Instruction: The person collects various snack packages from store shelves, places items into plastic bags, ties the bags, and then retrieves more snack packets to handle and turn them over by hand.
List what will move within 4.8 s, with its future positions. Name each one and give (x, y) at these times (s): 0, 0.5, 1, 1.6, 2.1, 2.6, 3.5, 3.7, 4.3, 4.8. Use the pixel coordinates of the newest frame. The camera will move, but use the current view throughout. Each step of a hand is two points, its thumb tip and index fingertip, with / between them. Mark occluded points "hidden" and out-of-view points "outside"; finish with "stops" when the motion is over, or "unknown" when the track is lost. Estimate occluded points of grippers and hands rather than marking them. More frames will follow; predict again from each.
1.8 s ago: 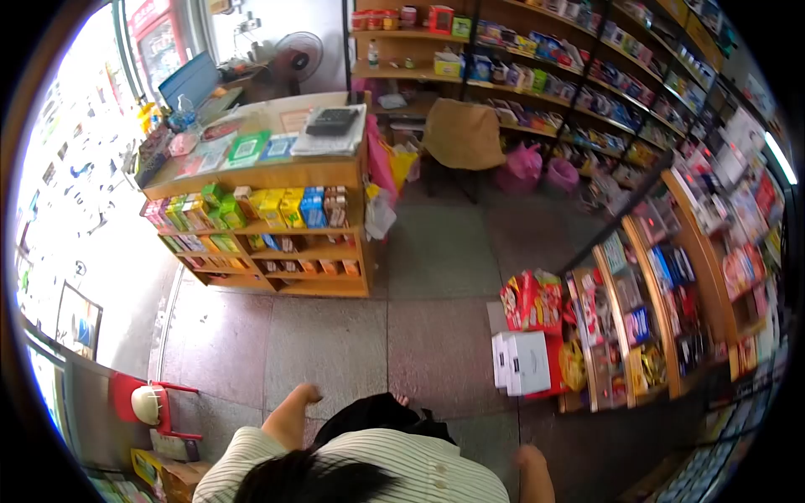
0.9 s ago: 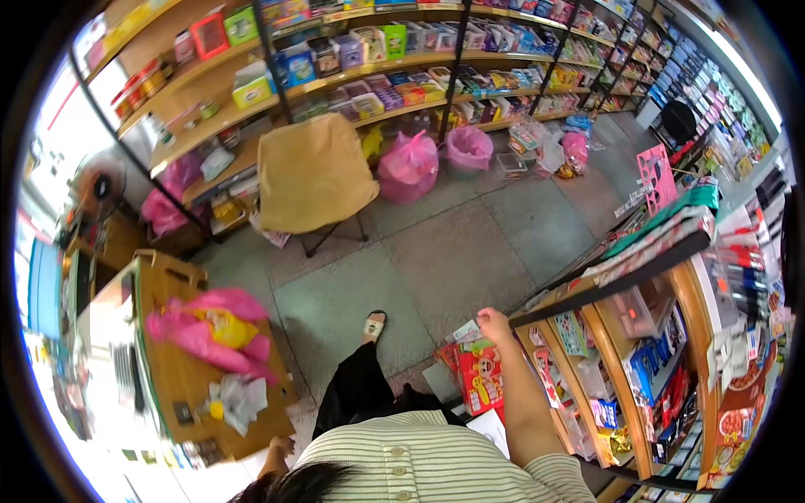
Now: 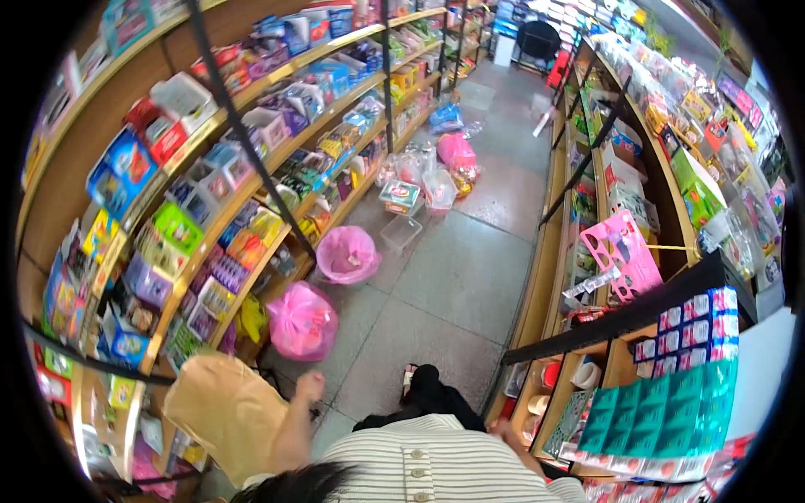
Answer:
left hand: (320, 380)/(319, 380) (334, 279)/(328, 285) (443, 93)/(437, 100) (414, 137)/(411, 139) (530, 166)/(528, 165) (495, 399)/(497, 399) outside outside outside (654, 491)/(651, 492)
right hand: (488, 427)/(486, 430) (504, 216)/(505, 232) (537, 215)/(536, 222) (495, 226)/(491, 233) (424, 293)/(421, 297) (319, 395)/(320, 394) outside outside outside outside

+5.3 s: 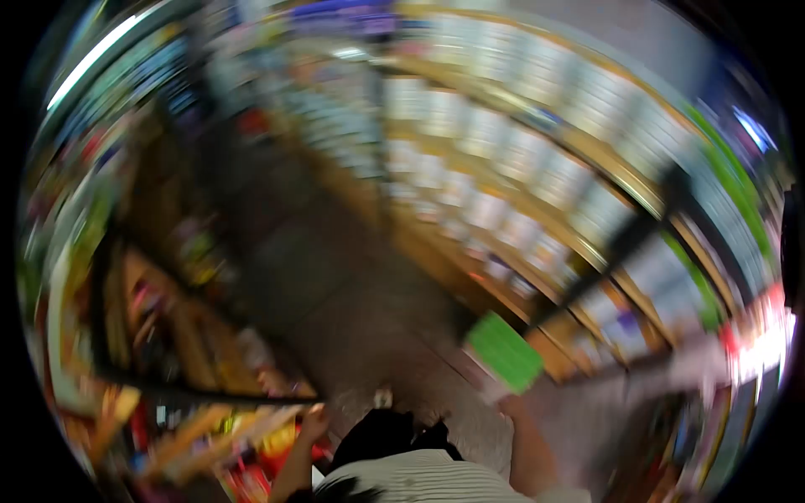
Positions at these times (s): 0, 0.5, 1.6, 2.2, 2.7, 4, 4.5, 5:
bunch of purple sweet potato snack bags: hidden (201, 231) (201, 231) (201, 231) (201, 231) (191, 220) (190, 197) (212, 193)
left hand: (330, 419)/(332, 414) (290, 330)/(293, 336) (248, 241)/(252, 247) (236, 198)/(238, 202) (297, 154)/(302, 157) (206, 209)/(205, 219) (204, 191)/(200, 202) (220, 183)/(219, 194)
right hand: (497, 405)/(500, 404) (468, 330)/(468, 333) (311, 156)/(313, 157) (235, 150)/(236, 150) (225, 158)/(224, 162) (182, 224)/(181, 230) (188, 204)/(190, 209) (206, 204)/(212, 205)

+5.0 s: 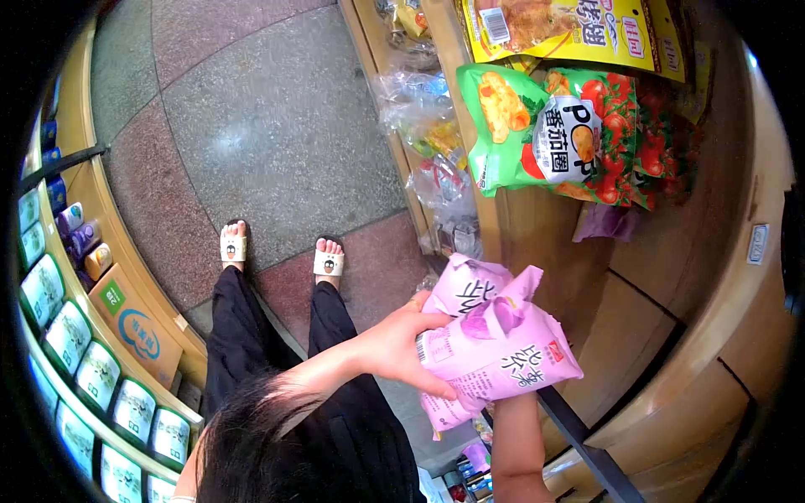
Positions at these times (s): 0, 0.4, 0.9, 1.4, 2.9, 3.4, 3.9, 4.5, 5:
bunch of purple sweet potato snack bags: (493, 346) (413, 355) (294, 361) hidden hidden hidden hidden hidden hidden
single purple sweet potato snack bag: (608, 221) (608, 221) (589, 263) outside hidden hidden hidden hidden hidden
left hand: (444, 393)/(461, 329) (367, 382)/(388, 322) (339, 351)/(323, 294) (150, 494)/(85, 405) unknown
right hand: (536, 294)/(503, 286) (615, 231)/(601, 231) (594, 252)/(582, 247) outside unknown

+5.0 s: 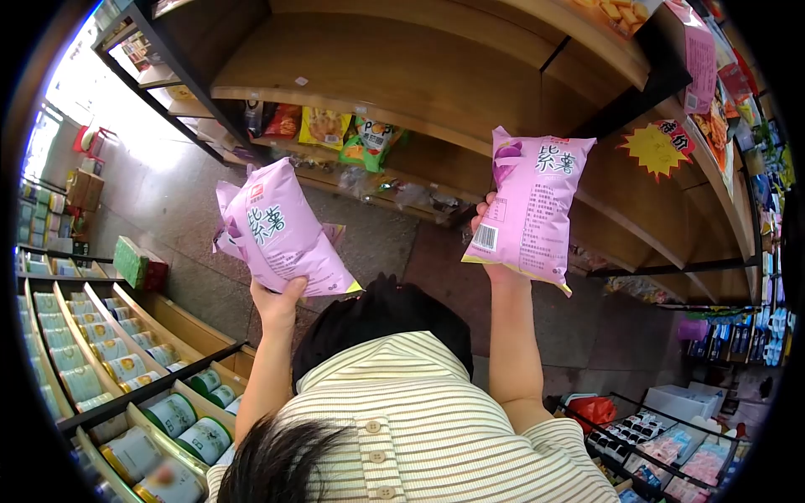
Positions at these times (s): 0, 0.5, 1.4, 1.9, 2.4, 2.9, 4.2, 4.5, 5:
bunch of purple sweet potato snack bags: (279, 233) (287, 250) (298, 282) (285, 271) (313, 223) (344, 212) hidden (231, 214) (322, 180)
single purple sweet potato snack bag: (532, 207) (543, 304) (332, 275) (327, 275) (358, 221) (394, 216) (271, 202) (276, 212) (376, 195)
left hand: (302, 276)/(277, 253) (310, 292)/(281, 265) (329, 302)/(311, 291) (326, 295)/(307, 282) (336, 240)/(348, 227) (362, 220)/(386, 219) (257, 245)/(268, 232) (258, 242)/(265, 228) (343, 205)/(363, 201)
right hand: (548, 211)/(504, 188) (553, 276)/(519, 278) (325, 305)/(356, 248) (318, 319)/(347, 243) (367, 268)/(411, 190) (428, 257)/(477, 199) unknown

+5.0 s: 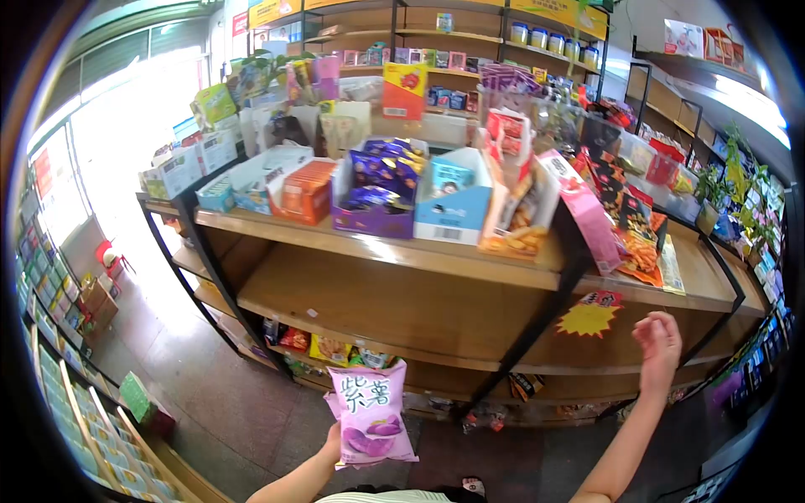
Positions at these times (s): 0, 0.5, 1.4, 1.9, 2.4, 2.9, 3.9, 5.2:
bunch of purple sweet potato snack bags: (333, 404) (572, 424) (568, 421) (571, 411) (599, 394) (628, 384) (612, 391) (610, 393)
single purple sweet potato snack bag: (371, 414) (537, 418) (540, 420) (544, 408) (582, 390) (619, 386) (602, 396) (592, 384)
red cartoon snack packet: (604, 201) (604, 201) (612, 202) (613, 220) stops
black and orange sweet potato fries pouch: (639, 241) (639, 241) (639, 241) (639, 241) (623, 240) (616, 216) (612, 207) (623, 230)
left hand: (348, 420)/(363, 418) (534, 418)/(540, 409) (537, 419)/(539, 407) (546, 408)/(545, 397) (585, 391)/(577, 381) (625, 387)/(612, 379) (609, 396)/(592, 388) (600, 400)/(588, 381)
right hand: (655, 320)/(650, 314) (699, 284)/(696, 279) (656, 238)/(655, 225) (671, 241)/(672, 227) (664, 231)/(677, 219) (665, 202)/(667, 201) (650, 192)/(648, 190) (661, 213)/(662, 207)

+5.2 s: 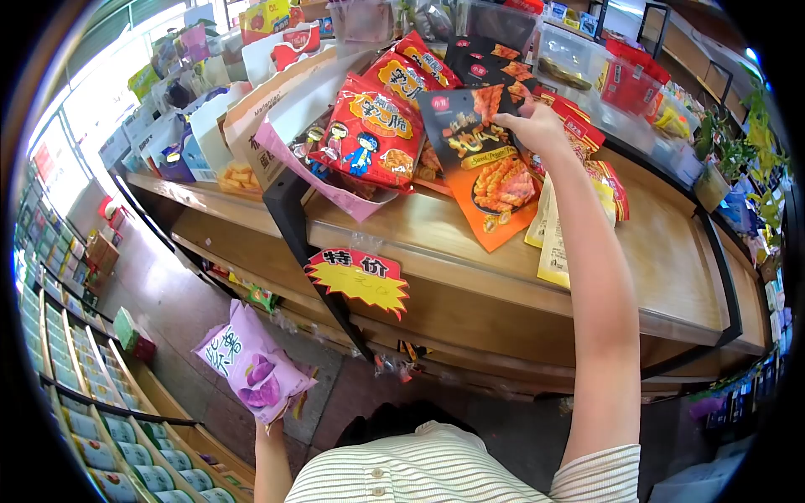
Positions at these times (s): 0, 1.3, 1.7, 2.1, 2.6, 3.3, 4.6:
bunch of purple sweet potato snack bags: (299, 392) (289, 379) (297, 371) (301, 375) (298, 377) (300, 380) (298, 372)
single purple sweet potato snack bag: (252, 362) (247, 371) (253, 365) (255, 367) (253, 373) (256, 378) (251, 363)
black and orange sweet potato fries pouch: (481, 161) (464, 188) (468, 172) (447, 183) (451, 196) (451, 215) (651, 357)
left hand: (242, 385)/(254, 357) (235, 392)/(249, 368) (239, 384)/(254, 361) (236, 389)/(253, 363) (235, 397)/(252, 367) (237, 403)/(254, 373) (250, 378)/(251, 361)
right hand: (498, 123)/(524, 117) (542, 178)/(546, 172) (549, 164)/(554, 160) (525, 177)/(532, 165) (526, 183)/(529, 173) (521, 192)/(525, 188) (657, 308)/(649, 281)

